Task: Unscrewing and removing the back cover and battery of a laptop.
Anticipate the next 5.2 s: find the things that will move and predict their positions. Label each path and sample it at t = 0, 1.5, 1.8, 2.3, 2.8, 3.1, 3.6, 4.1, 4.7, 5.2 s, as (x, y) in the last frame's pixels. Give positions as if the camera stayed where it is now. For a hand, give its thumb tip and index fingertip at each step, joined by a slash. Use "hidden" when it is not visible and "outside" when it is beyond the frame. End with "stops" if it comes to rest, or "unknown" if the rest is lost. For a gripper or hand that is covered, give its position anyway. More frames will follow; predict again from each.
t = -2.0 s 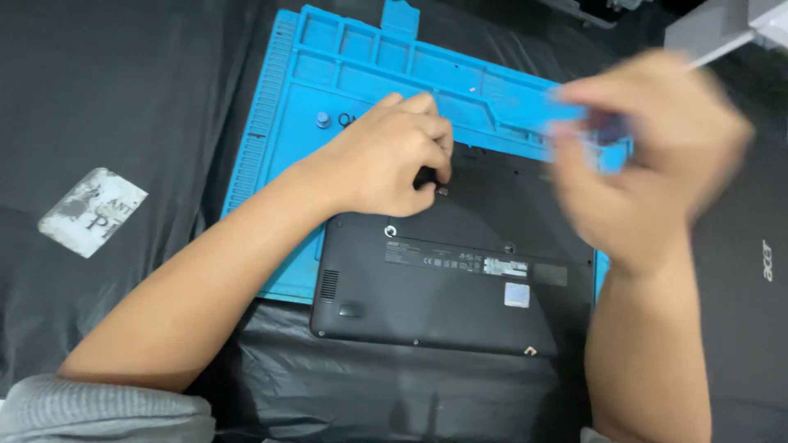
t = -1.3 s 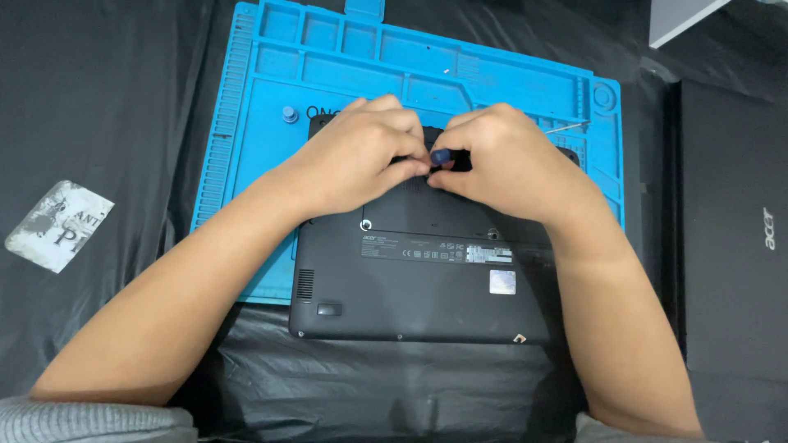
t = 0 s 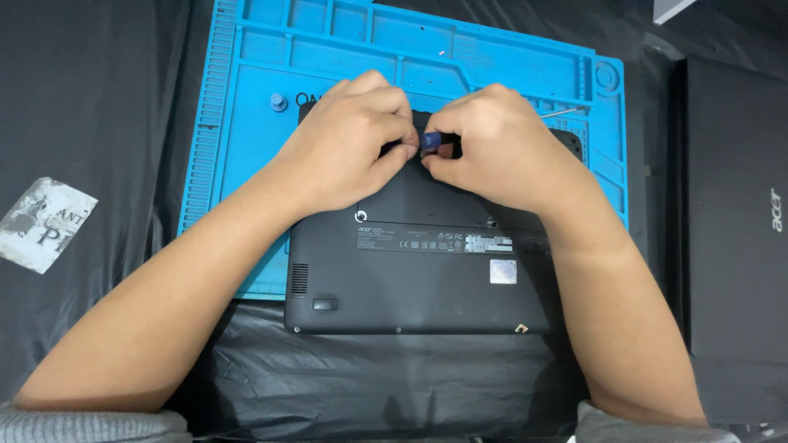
precision screwdriver with black and blue handle: (483, 130) (580, 70) (576, 49) (522, 108) (480, 140) (458, 152) (441, 161) (435, 145) (428, 139) (428, 137)
left hand: (409, 150)/(404, 148) (408, 143)/(408, 133) (409, 143)/(409, 136) (408, 118)/(404, 115) (421, 128)/(412, 126) (424, 129)/(414, 128) (424, 156)/(434, 138) (417, 175)/(441, 148) (423, 169)/(453, 163) (419, 153)/(445, 174)
right hand: (432, 163)/(438, 149) (657, 58)/(638, 56) (649, 45)/(633, 43) (564, 98)/(626, 7) (509, 134)/(556, 59) (471, 127)/(515, 33) (437, 156)/(499, 61) (455, 122)/(484, 58) (427, 95)/(467, 37) (442, 103)/(446, 24)

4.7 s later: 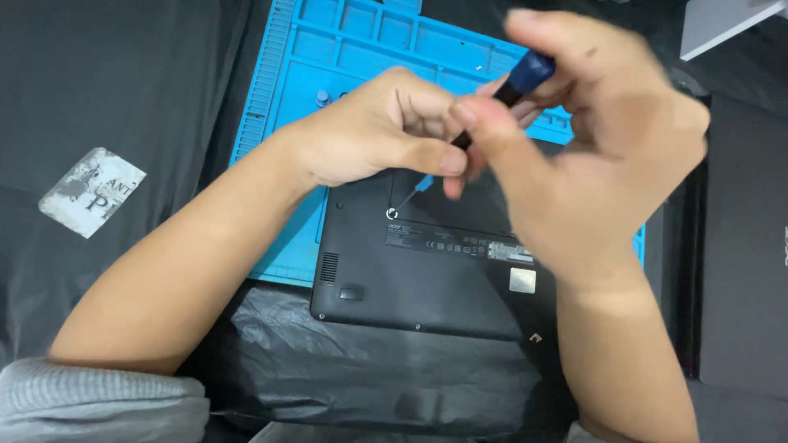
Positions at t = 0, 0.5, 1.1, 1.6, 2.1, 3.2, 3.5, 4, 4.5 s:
precision screwdriver with black and blue handle: (468, 138) (470, 135) (467, 140) (454, 149) (455, 149) (434, 149) (431, 146) (436, 159) (638, 76)
left hand: (459, 166)/(484, 164) (457, 150)/(476, 175) (436, 156)/(471, 161) (417, 159)/(437, 158) (431, 185)/(425, 153) (431, 166)/(454, 155) (425, 156)/(462, 148) (423, 182)/(445, 178) (422, 166)/(423, 150)
right hand: (474, 94)/(523, 41) (493, 101)/(506, 26) (495, 117)/(523, 36) (484, 132)/(500, 74) (434, 136)/(485, 69) (429, 114)/(451, 80) (461, 121)/(451, 76) (439, 122)/(453, 99) (651, 79)/(647, 69)

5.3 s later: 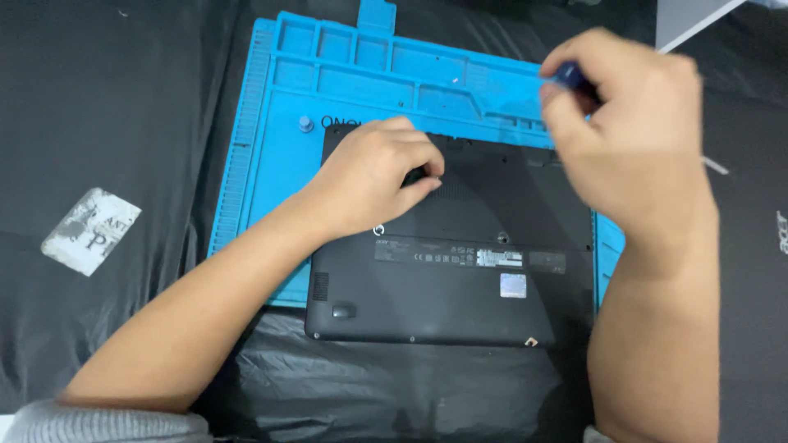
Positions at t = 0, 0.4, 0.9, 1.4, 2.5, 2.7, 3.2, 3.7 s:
precision screwdriver with black and blue handle: (622, 108) (524, 144) (510, 137) (594, 140) (586, 149) (592, 151) (643, 266) (650, 268)
tiny screw with sticker remnant: (440, 180) (434, 161) (438, 134) hidden (508, 73) stops
left hand: (433, 188)/(429, 179) (429, 175)/(426, 163) (425, 159)/(419, 146) (435, 150)/(440, 140) (368, 256)/(359, 199) (380, 280)/(361, 216) (361, 225)/(345, 178) (338, 193)/(351, 187)
right hand: (553, 81)/(552, 72) (455, 162)/(451, 145) (436, 162)/(436, 143) (522, 107)/(536, 118) (528, 112)/(538, 119) (522, 109)/(540, 113) (567, 200)/(597, 220) (572, 202)/(596, 219)

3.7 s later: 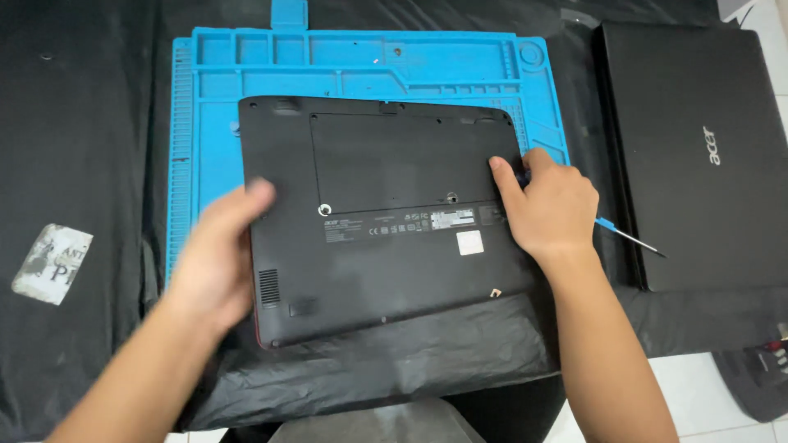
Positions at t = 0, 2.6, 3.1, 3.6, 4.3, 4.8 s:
precision screwdriver with black and blue handle: (579, 209) hidden outside outside outside (719, 195)
small black laptop with red trim: (388, 215) outside stops
large dark gray Acer laptop: (707, 150) (707, 150) (745, 148) (717, 139) (663, 156) (506, 207)

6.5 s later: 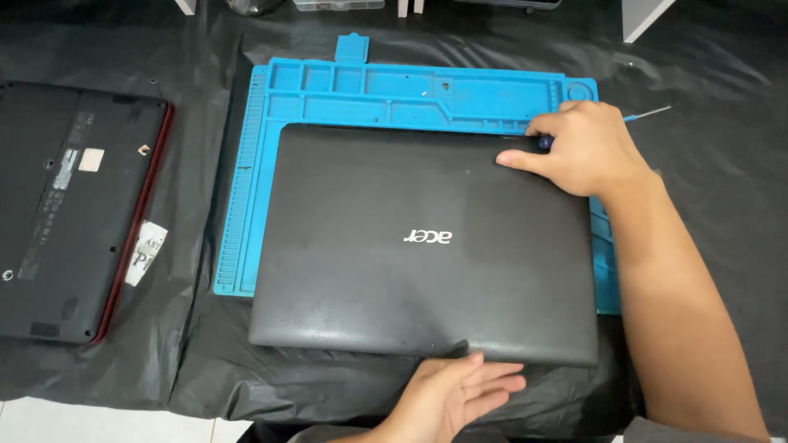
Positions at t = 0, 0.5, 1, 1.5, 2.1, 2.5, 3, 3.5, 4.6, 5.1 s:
precision screwdriver with black and blue handle: (597, 127) (592, 127) (590, 130) (589, 132) (613, 136) (624, 224) (625, 215) (641, 223) (606, 233) (606, 233)
large dark gray Acer laptop: (428, 240) (431, 234) (432, 235) (429, 236) (420, 235) (411, 238) (421, 250) (421, 256) (419, 281) (427, 146)
small blue knob: hidden hidden (293, 113) (298, 69) (284, 59) stops
left hand: (473, 354)/(499, 360) (275, 136)/(304, 113) (280, 125)/(306, 101) (290, 79)/(286, 68) (283, 197)/(269, 150) (276, 206)/(282, 180) (265, 242)/(288, 201) (274, 255)/(289, 209) (277, 270)/(228, 188) (312, 237)/(299, 211)
right hand: (506, 162)/(537, 139) (505, 158)/(535, 141) (517, 156)/(542, 139) (519, 150)/(542, 140) (521, 137)/(559, 138) (537, 188)/(579, 170) (589, 199)/(593, 183) (663, 295)/(633, 270) (494, 328)/(466, 294) (430, 187)/(444, 79)

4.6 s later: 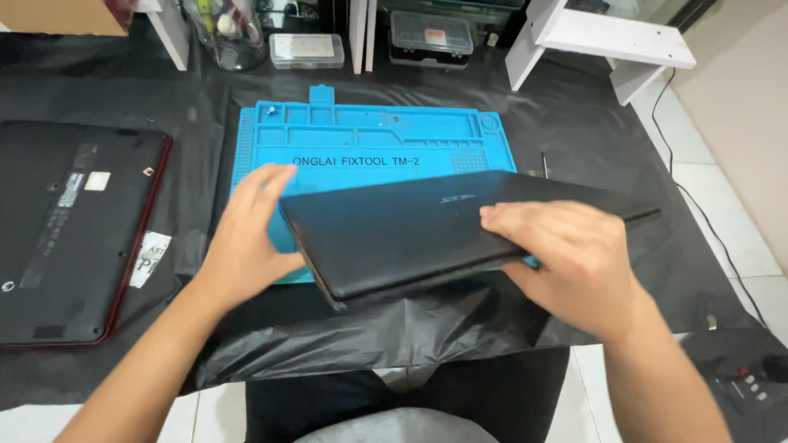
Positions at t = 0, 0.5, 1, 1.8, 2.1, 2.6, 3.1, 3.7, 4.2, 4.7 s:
large dark gray Acer laptop: (449, 224) (433, 143) (420, 115) (411, 168) (411, 192) (422, 252) (428, 273) (441, 277) (420, 214) (417, 192)
left hand: (312, 246)/(288, 167) (337, 223)/(325, 201) (338, 193)/(302, 139) (311, 187)/(310, 161) (237, 167)/(303, 163) (204, 210)/(305, 219) (199, 240)/(303, 267) (271, 336)/(316, 302) (195, 217)/(266, 181) (316, 171)/(295, 123)
right hand: (506, 253)/(490, 220) (458, 153)/(473, 77) (554, 136)/(537, 122) (525, 142)/(516, 124) (520, 152)/(510, 131) (538, 161)/(503, 151) (540, 177)/(500, 157) (552, 164)/(505, 159) (544, 172)/(518, 146) (531, 163)/(519, 179)

